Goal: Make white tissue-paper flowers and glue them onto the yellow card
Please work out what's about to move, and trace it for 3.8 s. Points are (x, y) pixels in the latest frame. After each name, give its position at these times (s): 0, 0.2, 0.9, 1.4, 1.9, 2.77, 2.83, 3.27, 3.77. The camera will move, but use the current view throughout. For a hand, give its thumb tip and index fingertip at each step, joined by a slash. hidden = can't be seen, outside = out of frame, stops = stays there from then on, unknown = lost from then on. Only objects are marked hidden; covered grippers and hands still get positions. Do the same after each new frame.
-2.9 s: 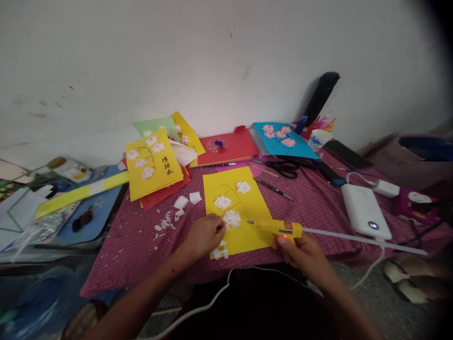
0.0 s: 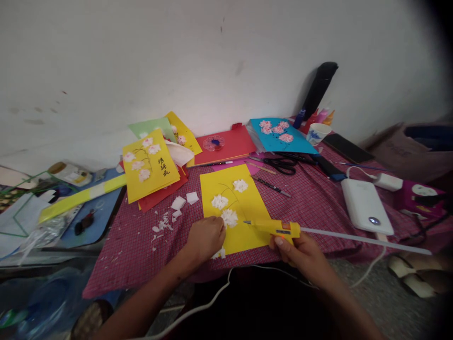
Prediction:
yellow hot glue gun: (280, 229) (280, 228) (280, 229) (280, 229) (289, 221) (289, 219) (290, 218) (293, 219) hidden
left hand: (222, 226)/(220, 230) (223, 225)/(220, 229) (221, 228)/(217, 232) (223, 227)/(219, 231) (215, 234)/(226, 225) (212, 233)/(218, 235) (211, 232)/(216, 235) (212, 233)/(219, 233) (205, 225)/(209, 228)
right hand: (276, 238)/(274, 248) (276, 238)/(275, 249) (277, 238)/(275, 248) (277, 238)/(274, 247) (285, 230)/(278, 239) (286, 226)/(282, 238) (286, 226)/(282, 239) (290, 225)/(286, 241) unknown

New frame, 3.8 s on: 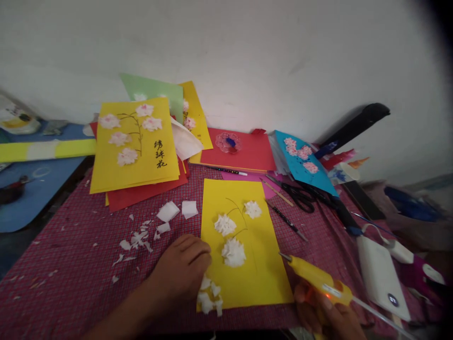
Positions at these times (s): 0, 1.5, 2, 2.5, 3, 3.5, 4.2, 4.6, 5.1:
yellow hot glue gun: hidden hidden hidden (320, 264) (324, 272) (337, 286) (358, 310) (224, 208) (226, 208)
left hand: (204, 261)/(209, 267) (211, 241)/(216, 244) unknown

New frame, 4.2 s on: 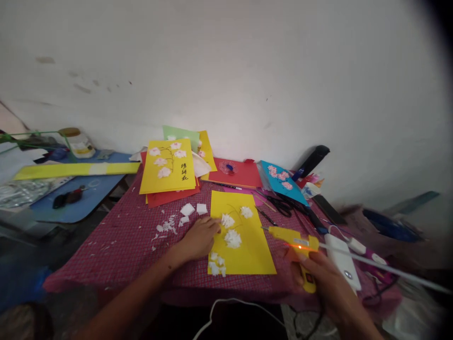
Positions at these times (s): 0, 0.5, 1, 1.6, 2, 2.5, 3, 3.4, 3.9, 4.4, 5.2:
yellow hot glue gun: (296, 240) (228, 197) (228, 198) (221, 200) (218, 202) (218, 203) (217, 204) (218, 205) (219, 206) (219, 203) (287, 231)
right hand: (297, 251)/(298, 272) (233, 205)/(233, 204) (235, 207)/(238, 210) (228, 208)/(228, 210) (226, 211)/(227, 213) (226, 213)/(229, 216) (230, 212)/(231, 214) (227, 210)/(230, 212) (226, 210)/(227, 210) (225, 207)/(228, 208) (288, 238)/(282, 244)

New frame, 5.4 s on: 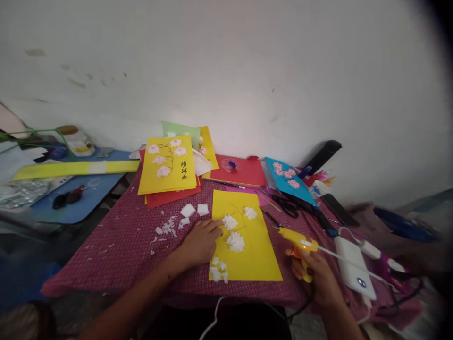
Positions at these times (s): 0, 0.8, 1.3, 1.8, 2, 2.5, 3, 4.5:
yellow hot glue gun: (300, 241) (304, 241) (305, 242) (306, 241) (307, 242) (305, 242) (305, 243) (309, 242)
left hand: (212, 241)/(222, 237) (214, 241)/(225, 236) (213, 240)/(223, 236) (210, 232)/(213, 237) (210, 233)/(212, 235) (206, 233)/(214, 231) (230, 230)/(235, 217) (239, 258)/(247, 247)

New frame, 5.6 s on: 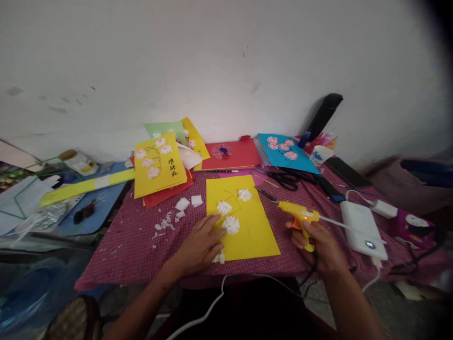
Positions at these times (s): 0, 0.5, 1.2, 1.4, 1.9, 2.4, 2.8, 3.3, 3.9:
yellow hot glue gun: hidden (300, 213) (297, 211) (298, 211) (298, 212) (301, 215) (307, 221) (307, 224) (303, 220)
left hand: (220, 245)/(227, 234) (217, 239)/(223, 228) (196, 232)/(202, 237) (201, 229)/(208, 223) (201, 224)/(196, 205) (192, 214)/(179, 198) (191, 219)/(181, 203) (187, 221)/(181, 204) (206, 264)/(209, 250)

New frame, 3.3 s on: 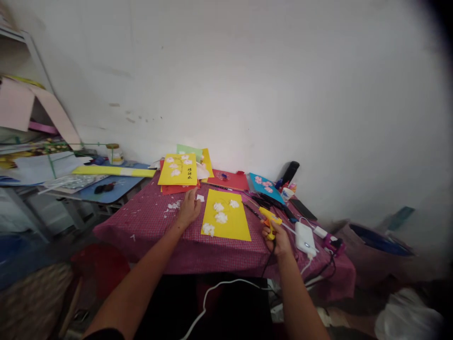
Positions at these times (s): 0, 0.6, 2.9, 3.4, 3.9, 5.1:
left hand: (199, 201)/(198, 189) (205, 228)/(208, 221) (211, 223)/(214, 226) (199, 205)/(202, 207) (213, 198)/(212, 201) (210, 198)/(203, 205)
right hand: (271, 222)/(269, 220) (269, 222)/(267, 220) (266, 222)/(263, 227) unknown

